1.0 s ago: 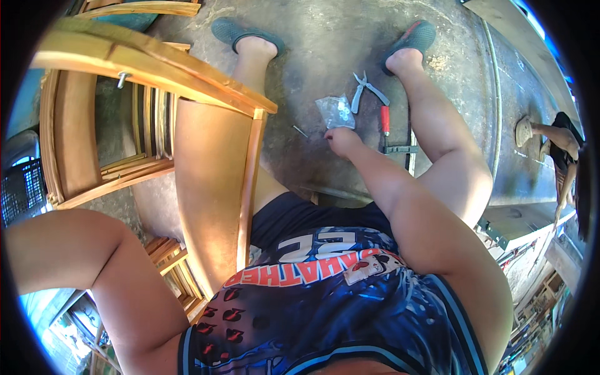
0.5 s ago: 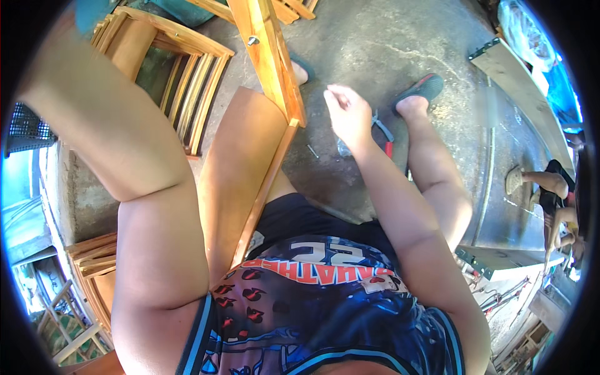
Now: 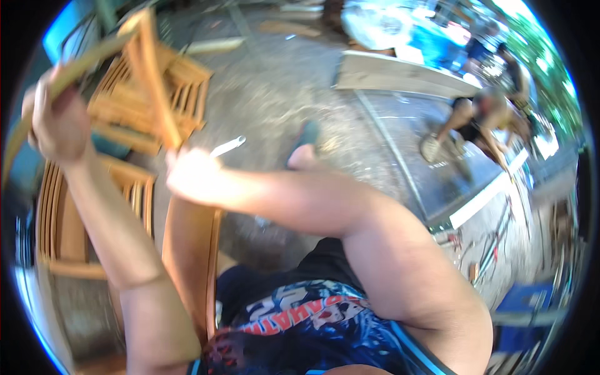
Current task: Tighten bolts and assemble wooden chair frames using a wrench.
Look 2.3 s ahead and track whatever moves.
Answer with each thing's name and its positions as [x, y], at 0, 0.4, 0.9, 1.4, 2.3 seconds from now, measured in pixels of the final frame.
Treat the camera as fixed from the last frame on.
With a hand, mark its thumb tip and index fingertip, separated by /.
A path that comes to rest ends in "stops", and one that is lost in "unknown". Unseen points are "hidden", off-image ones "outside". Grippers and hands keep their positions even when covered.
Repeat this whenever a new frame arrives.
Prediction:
wooden chair frame: [172, 141] [182, 122] [183, 123] [177, 131] [174, 128]
silver combination wrench: [225, 148] [218, 130] [206, 132] [210, 132] [217, 139]
left hand: [41, 94]/[52, 83] [65, 73]/[66, 71] [70, 73]/[73, 68] [73, 67]/[76, 67] [68, 71]/[74, 68]
right hand: [178, 178]/[183, 169] [187, 167]/[187, 160] [194, 169]/[188, 159] [192, 172]/[189, 165] [190, 170]/[187, 165]

